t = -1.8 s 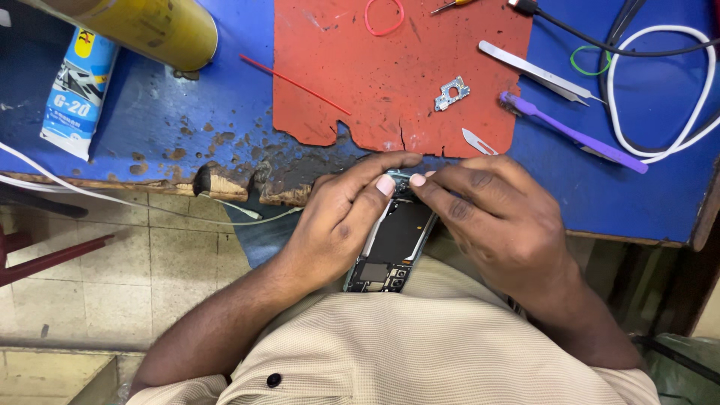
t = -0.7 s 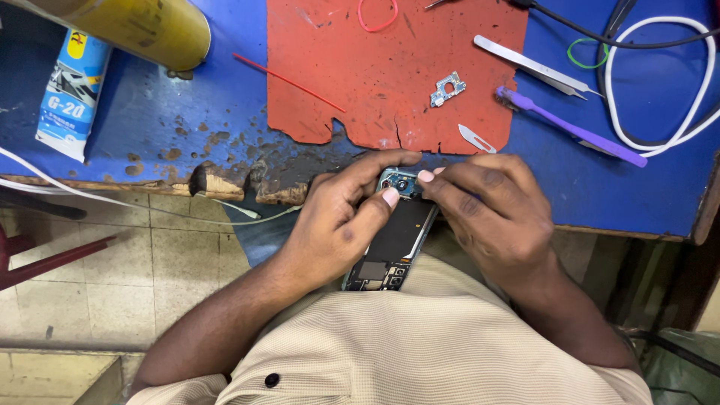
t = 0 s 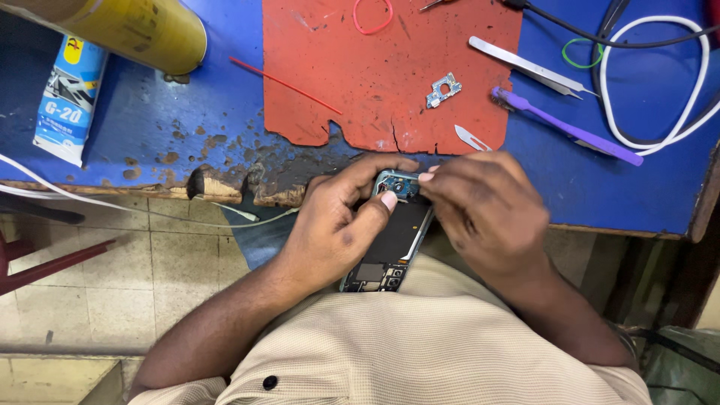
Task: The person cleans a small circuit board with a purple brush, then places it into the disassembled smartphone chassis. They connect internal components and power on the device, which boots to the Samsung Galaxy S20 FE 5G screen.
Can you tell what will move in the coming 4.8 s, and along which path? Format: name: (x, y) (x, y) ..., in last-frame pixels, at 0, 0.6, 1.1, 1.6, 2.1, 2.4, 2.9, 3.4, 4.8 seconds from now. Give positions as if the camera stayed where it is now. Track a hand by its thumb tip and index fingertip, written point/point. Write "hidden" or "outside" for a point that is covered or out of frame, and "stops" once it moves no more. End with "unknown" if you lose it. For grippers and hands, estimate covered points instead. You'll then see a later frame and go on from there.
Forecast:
Samsung smartphone with open back: (393, 234) (404, 241) (400, 237) (406, 239) (412, 237) (411, 236) (405, 233) stops
left hand: (389, 197)/(407, 165) (395, 207)/(408, 138) (389, 216)/(409, 145) (397, 212)/(406, 136) (401, 216)/(403, 127) (402, 221)/(402, 124) (393, 212)/(392, 123) (394, 213)/(395, 126) (387, 211)/(398, 132)
right hand: (427, 187)/(428, 174) (411, 199)/(419, 163) (439, 180)/(431, 160) (419, 205)/(419, 169) (418, 202)/(414, 177) (423, 205)/(420, 184) (421, 211)/(414, 189) (418, 212)/(421, 192) (420, 210)/(420, 198)

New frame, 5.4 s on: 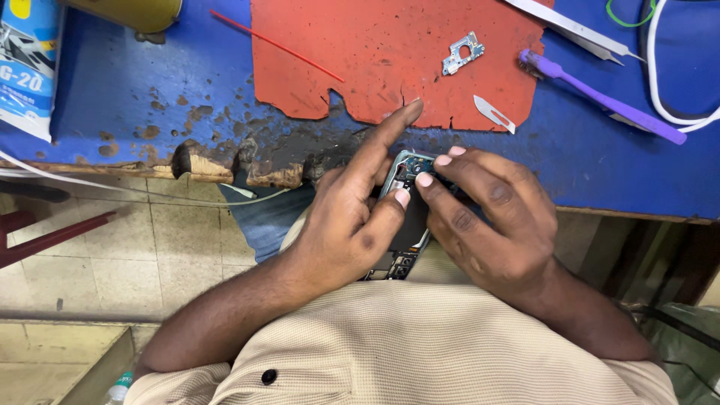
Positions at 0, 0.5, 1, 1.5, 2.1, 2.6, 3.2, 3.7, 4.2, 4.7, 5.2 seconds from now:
left hand: (397, 195)/(406, 99) (398, 183)/(401, 94) (411, 185)/(425, 116) (408, 194)/(419, 114) (417, 198)/(431, 118) (405, 186)/(423, 166) (400, 179)/(411, 172) (403, 185)/(411, 175) (410, 192)/(415, 180) (391, 170)/(394, 168) (395, 169)/(401, 164)
right hand: (431, 196)/(422, 174) (427, 208)/(423, 183) (456, 182)/(464, 138) (455, 178)/(449, 156) (454, 180)/(449, 160) (456, 181)/(452, 162) (453, 181)/(451, 162) (448, 187)/(445, 157) (438, 179)/(439, 166) (462, 168)/(460, 144) (452, 187)/(444, 186)

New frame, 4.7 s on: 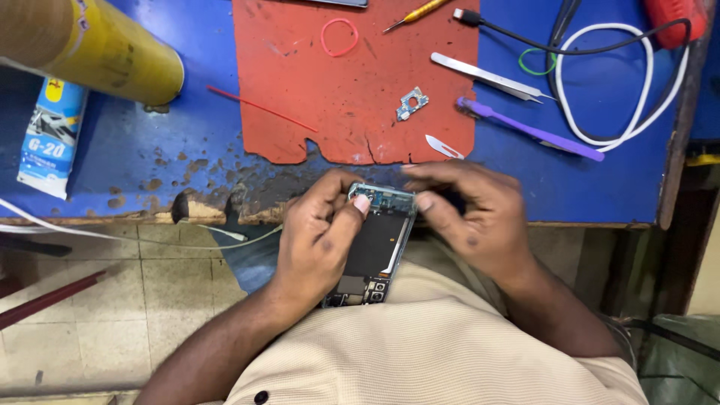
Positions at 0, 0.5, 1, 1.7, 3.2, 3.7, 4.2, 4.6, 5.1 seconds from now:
Samsung smartphone with open back: (374, 245) (377, 244) (388, 257) (383, 251) (406, 246) (402, 246) (380, 233) (390, 53) outside
left hand: (361, 199)/(364, 198) (364, 198)/(368, 194) (380, 239)/(378, 224) (368, 230)/(379, 215) (408, 242)/(388, 151) (401, 244)/(387, 151) (380, 175)/(369, 111) (341, 55)/(375, 35) outside
right hand: (419, 193)/(415, 174) (413, 210)/(403, 208) (418, 246)/(406, 255) (416, 239)/(410, 238) (415, 220)/(413, 202) (409, 223)/(410, 202) (407, 197)/(392, 193) (429, 108)/(435, 87) (421, 4)/outside

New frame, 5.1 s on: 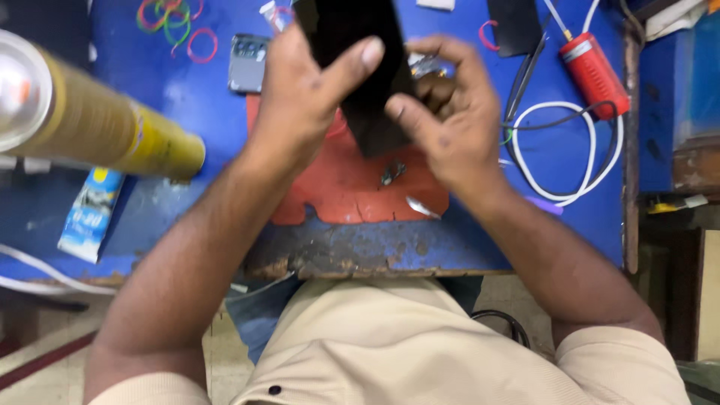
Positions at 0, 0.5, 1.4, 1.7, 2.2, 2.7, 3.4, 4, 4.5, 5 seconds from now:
Samsung smartphone with open back: (358, 62) (358, 93) (355, 95) (355, 95) (356, 95) (356, 96) (337, 75) (304, 55) (287, 37) (290, 36)
small circuit board with round hole: (393, 174) (393, 174) (393, 174) (393, 174) (393, 174) (393, 174) (393, 174) (393, 174) (384, 173) (377, 147)
left hand: (375, 48)/(366, 18) (370, 86)/(366, 69) (369, 88)/(367, 72) (370, 88)/(367, 70) (371, 87)/(368, 67) (372, 85)/(369, 68) (346, 56)/(347, 49) (227, 23)/(339, 35) (207, 9)/(322, 12) (221, 16)/(330, 15)
right hand: (392, 105)/(417, 52) (392, 130)/(403, 85) (393, 130)/(402, 87) (393, 130)/(402, 87) (394, 129)/(403, 87) (394, 129)/(407, 87) (393, 132)/(381, 95) (409, 144)/(405, 134) (396, 178)/(398, 165) (390, 147)/(382, 139)

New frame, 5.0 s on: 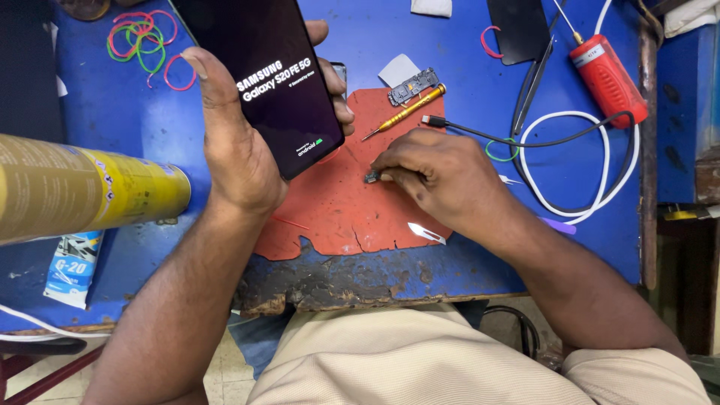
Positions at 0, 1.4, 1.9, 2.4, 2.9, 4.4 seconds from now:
Samsung smartphone with open back: (268, 77) (320, 97) stops
left hand: (183, 70)/(312, 45) (249, 68)/(372, 74) stops
right hand: (388, 175)/(378, 168) (407, 136)/(405, 124) (404, 142)/(406, 128) (405, 143)/(406, 131) stops

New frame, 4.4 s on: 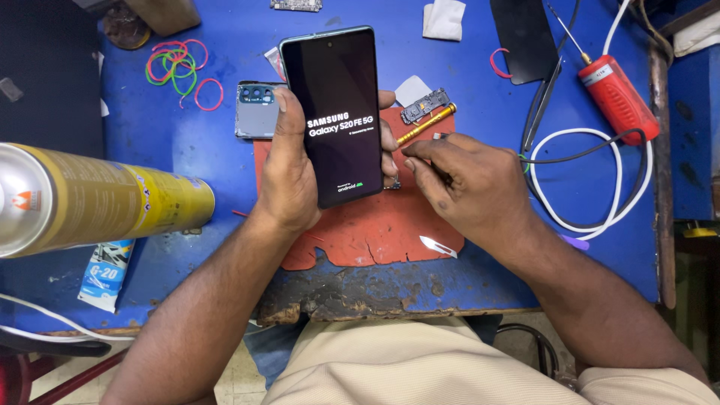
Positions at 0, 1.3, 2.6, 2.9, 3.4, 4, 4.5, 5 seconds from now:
Samsung smartphone with open back: (334, 117) (328, 113) (311, 104) stops
black USB cable: (542, 162) (542, 162) (429, 142) (421, 151) stops
left hand: (271, 92)/(383, 96) (261, 84)/(379, 91) (238, 80)/(359, 79) (239, 84)/(357, 81) (238, 80)/(359, 78) (242, 85)/(359, 82) stops
right hand: (415, 163)/(416, 152) (466, 122)/(462, 113) (431, 154)/(429, 130) (415, 169)/(420, 140) (412, 172)/(418, 143) stops

